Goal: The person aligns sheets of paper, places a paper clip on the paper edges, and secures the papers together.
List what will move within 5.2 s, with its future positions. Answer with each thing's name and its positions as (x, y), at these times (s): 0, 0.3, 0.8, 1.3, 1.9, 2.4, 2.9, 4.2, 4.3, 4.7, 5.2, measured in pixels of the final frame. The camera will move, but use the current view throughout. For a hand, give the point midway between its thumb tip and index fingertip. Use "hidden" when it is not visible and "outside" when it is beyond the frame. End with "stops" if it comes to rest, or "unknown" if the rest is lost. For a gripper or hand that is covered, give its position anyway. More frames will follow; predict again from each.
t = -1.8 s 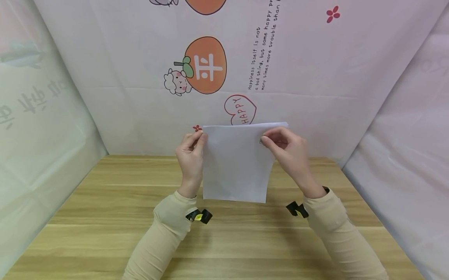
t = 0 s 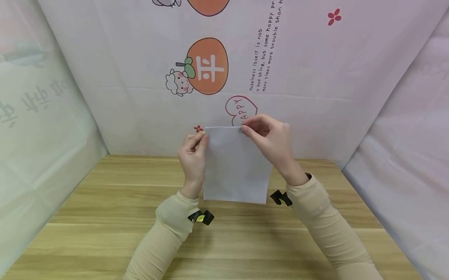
small green paper clip: (241, 131) (236, 130) (231, 129) (228, 124) (224, 124) (222, 124) (220, 124) stops
right hand: (248, 127) (244, 127) (237, 126) (235, 120) (230, 119) (228, 120) (227, 121) stops

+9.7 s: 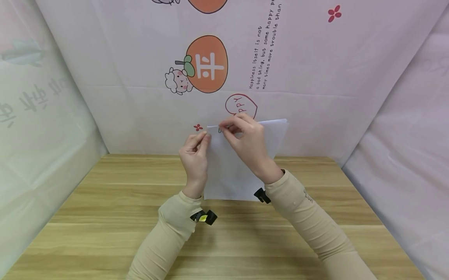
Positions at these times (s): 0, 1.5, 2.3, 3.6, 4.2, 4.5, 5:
right hand: (226, 127) (224, 126) (239, 124) (270, 121) (279, 121) (282, 122) (284, 130)

